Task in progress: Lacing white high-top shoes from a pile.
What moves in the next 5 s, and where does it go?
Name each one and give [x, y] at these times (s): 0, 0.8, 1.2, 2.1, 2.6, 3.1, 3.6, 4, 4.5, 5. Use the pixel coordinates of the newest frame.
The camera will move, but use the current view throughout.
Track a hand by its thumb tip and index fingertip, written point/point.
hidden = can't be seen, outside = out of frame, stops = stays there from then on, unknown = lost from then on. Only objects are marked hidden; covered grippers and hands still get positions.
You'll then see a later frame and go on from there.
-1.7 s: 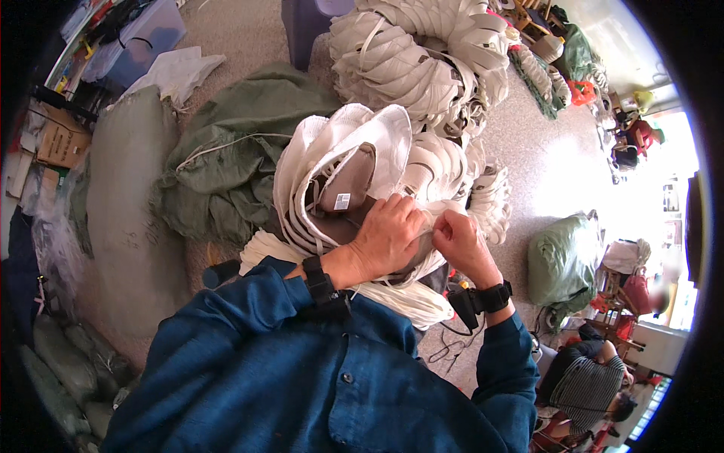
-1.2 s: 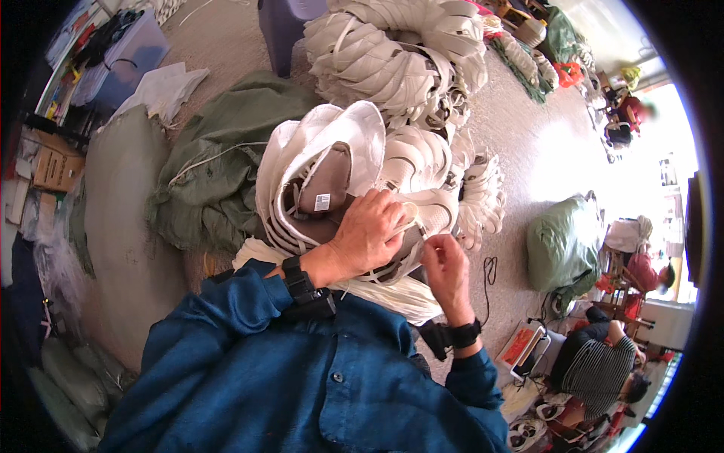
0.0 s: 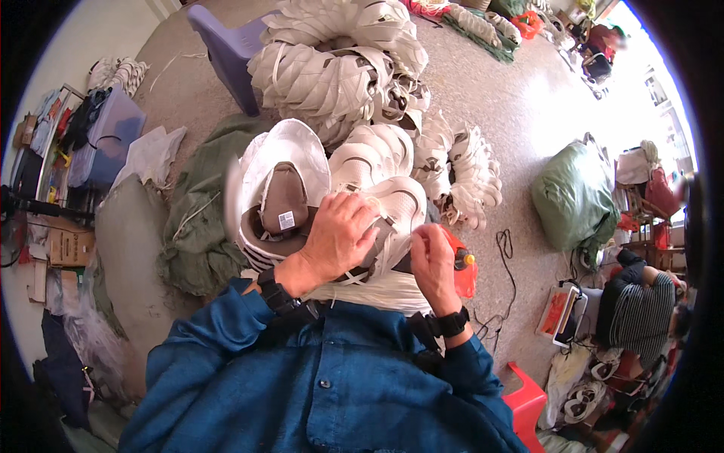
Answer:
white high-top shoe upper: [387, 221] [379, 220] [377, 218] [370, 217] [366, 221] [366, 227] [366, 227] [378, 221] [373, 206] [373, 218]
white shoelace: [387, 219] [374, 246] [383, 235] [386, 304] [380, 298] [341, 222] [377, 231] [386, 236] [372, 228] [441, 231]
left hand: [372, 228]/[377, 213] [374, 247]/[372, 244] [371, 244]/[366, 241] [367, 374]/[363, 374] [353, 377]/[347, 378] [225, 205]/[236, 231] [277, 201]/[278, 176] [365, 237]/[377, 218] [366, 276]/[362, 271] [350, 203]/[339, 202]
right hand: [418, 236]/[419, 233] [377, 261]/[392, 244] [379, 250]/[392, 230] [357, 248]/[344, 260] [339, 264]/[330, 258] [421, 290]/[409, 296] [453, 275]/[456, 262] [393, 255]/[394, 243] [378, 231]/[388, 231] [527, 234]/[507, 223]

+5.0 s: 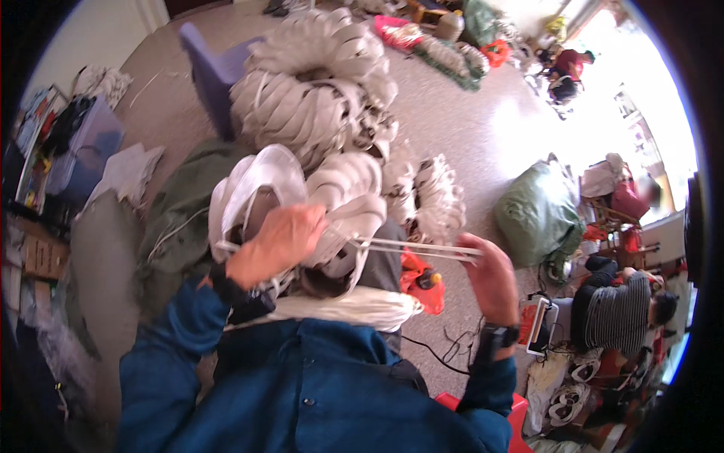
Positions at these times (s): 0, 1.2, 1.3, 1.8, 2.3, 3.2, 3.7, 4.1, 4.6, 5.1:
white high-top shoe upper: [345, 238] [349, 235] [351, 236] [349, 233] [349, 234] [343, 242] [360, 242] [361, 242] [358, 240] [342, 247]
white shoelace: [407, 247] [347, 238] [352, 240] [337, 235] [335, 234] [327, 236] [301, 233] [300, 231] [299, 229] [327, 262]
left hand: [324, 224]/[313, 223] [360, 269]/[356, 258] [362, 267]/[360, 254] [363, 274]/[361, 258] [352, 262]/[363, 247] [259, 242]/[262, 233] [347, 264]/[354, 253] [350, 262]/[355, 255] [350, 260]/[355, 254] [274, 269]/[279, 267]
right hand: [485, 244]/[467, 236] [450, 288]/[443, 282] [399, 274]/[393, 273] [374, 257]/[380, 260] [366, 256]/[375, 256] [374, 252]/[383, 243] [369, 268]/[372, 267] [345, 278]/[366, 268] [345, 269]/[364, 259] [357, 270]/[368, 259]

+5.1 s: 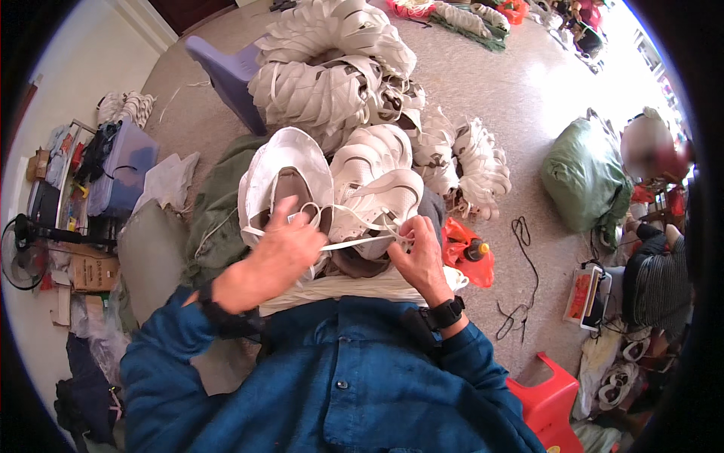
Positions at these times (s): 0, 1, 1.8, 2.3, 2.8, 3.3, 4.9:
white high-top shoe upper: [378, 221] [380, 208] [385, 213] [379, 216] [386, 212] stops
white shoelace: [362, 238] [362, 214] [366, 219] [365, 219] [387, 216] [384, 208] [403, 220]
left hand: [307, 249]/[312, 247] [389, 263]/[390, 236] [385, 257]/[393, 234] [370, 258]/[365, 258] [378, 237]/[379, 219] [365, 220]/[375, 202] [375, 196]/[373, 195]
right hand: [395, 244]/[406, 232] [397, 226]/[407, 227] [405, 231]/[400, 239] [381, 261]/[395, 239] [399, 236]/[406, 224] [397, 226]/[407, 206] [449, 242]/[446, 236]

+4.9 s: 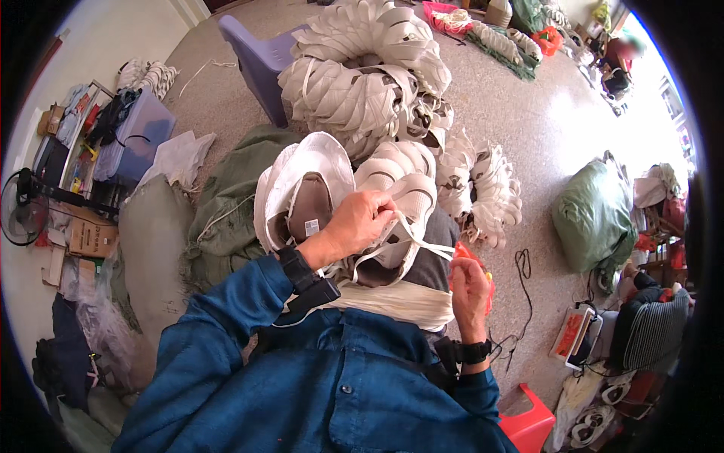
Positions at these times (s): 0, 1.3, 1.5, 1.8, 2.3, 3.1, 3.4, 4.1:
white shoelace: [416, 241] [424, 254] [443, 276] [425, 261] [403, 254] [393, 269] [399, 266] [447, 263]
left hand: [393, 215]/[391, 212] [384, 232]/[385, 222] [385, 229]/[388, 215] [394, 230]/[400, 218] [389, 227]/[393, 216] [392, 249]/[400, 240] [388, 256]/[402, 240] [389, 250]/[396, 237]
right hand: [457, 269]/[454, 263] [474, 315]/[474, 325] [503, 356]/[502, 365] [468, 297]/[467, 293] [413, 282]/[421, 292] [391, 298]/[397, 301] [404, 297]/[410, 302] [490, 280]/[469, 283]

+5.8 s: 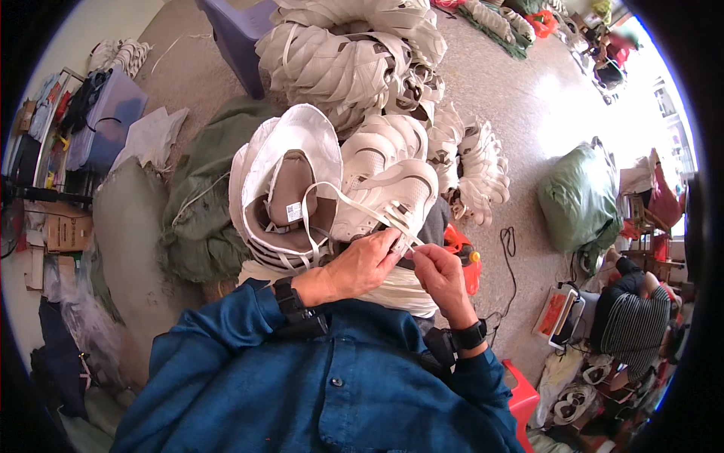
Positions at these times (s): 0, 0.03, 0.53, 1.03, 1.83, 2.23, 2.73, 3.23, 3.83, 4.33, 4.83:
white shoelace: [382, 219] [382, 219] [380, 219] [382, 216] [374, 223] [397, 221] [354, 259] [397, 224] [420, 228] [407, 232] [416, 215]
left hand: [398, 254]/[399, 238] [398, 254]/[400, 237] [396, 256]/[399, 233] [395, 242]/[405, 228] [323, 244]/[323, 223] [385, 234]/[386, 226] [263, 300]/[259, 297] [381, 226]/[393, 211] [365, 230]/[377, 219] [371, 197]/[372, 191] [373, 204]/[378, 200]
right hand: [413, 252]/[407, 258] [414, 252]/[408, 259] [415, 249]/[418, 251] [391, 264]/[410, 241] [417, 233]/[424, 227] [382, 251]/[404, 240] [401, 254]/[413, 234] [398, 252]/[412, 234] [489, 233]/[479, 230] [481, 250]/[483, 243] [372, 235]/[365, 220]

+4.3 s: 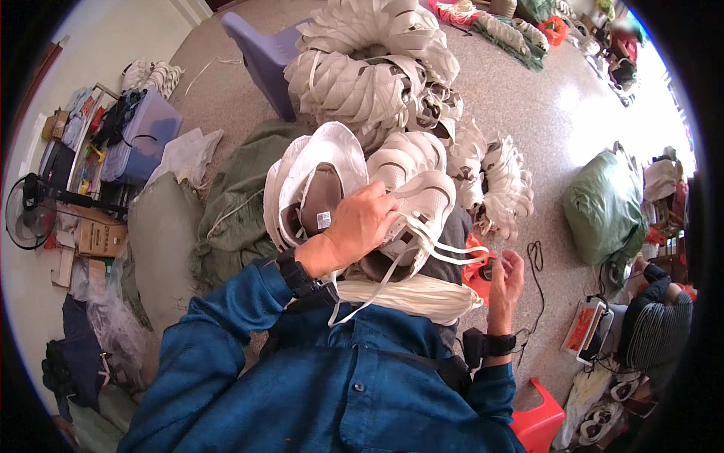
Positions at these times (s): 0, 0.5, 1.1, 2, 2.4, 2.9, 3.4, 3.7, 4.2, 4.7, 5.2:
white high-top shoe upper: [412, 221] [412, 215] [414, 216] [410, 221] [413, 221] [416, 220] [416, 219] [417, 218] [409, 225] [416, 230] [395, 235]
white shoelace: [430, 243] [434, 223] [435, 223] [439, 250] [430, 253] [416, 246] [459, 235] [408, 242] [459, 255] [436, 254] [429, 245]
left hand: [392, 207]/[393, 201] [394, 214]/[399, 211] [394, 216]/[394, 213] [386, 235]/[391, 222] [392, 236]/[396, 216] [393, 230]/[403, 214] [409, 241]/[415, 232] [413, 235]/[412, 226] [385, 256]/[390, 254] [402, 257]/[402, 261] [396, 242]/[407, 236]
right hand: [501, 258]/[503, 252] [394, 243]/[388, 230] [389, 251]/[392, 224] [487, 315]/[487, 324] [489, 301]/[489, 297] [430, 267]/[436, 278] [498, 238]/[488, 239] [424, 241]/[420, 228] [589, 285]/[585, 281] [490, 283]/[485, 274] [431, 239]/[426, 240]

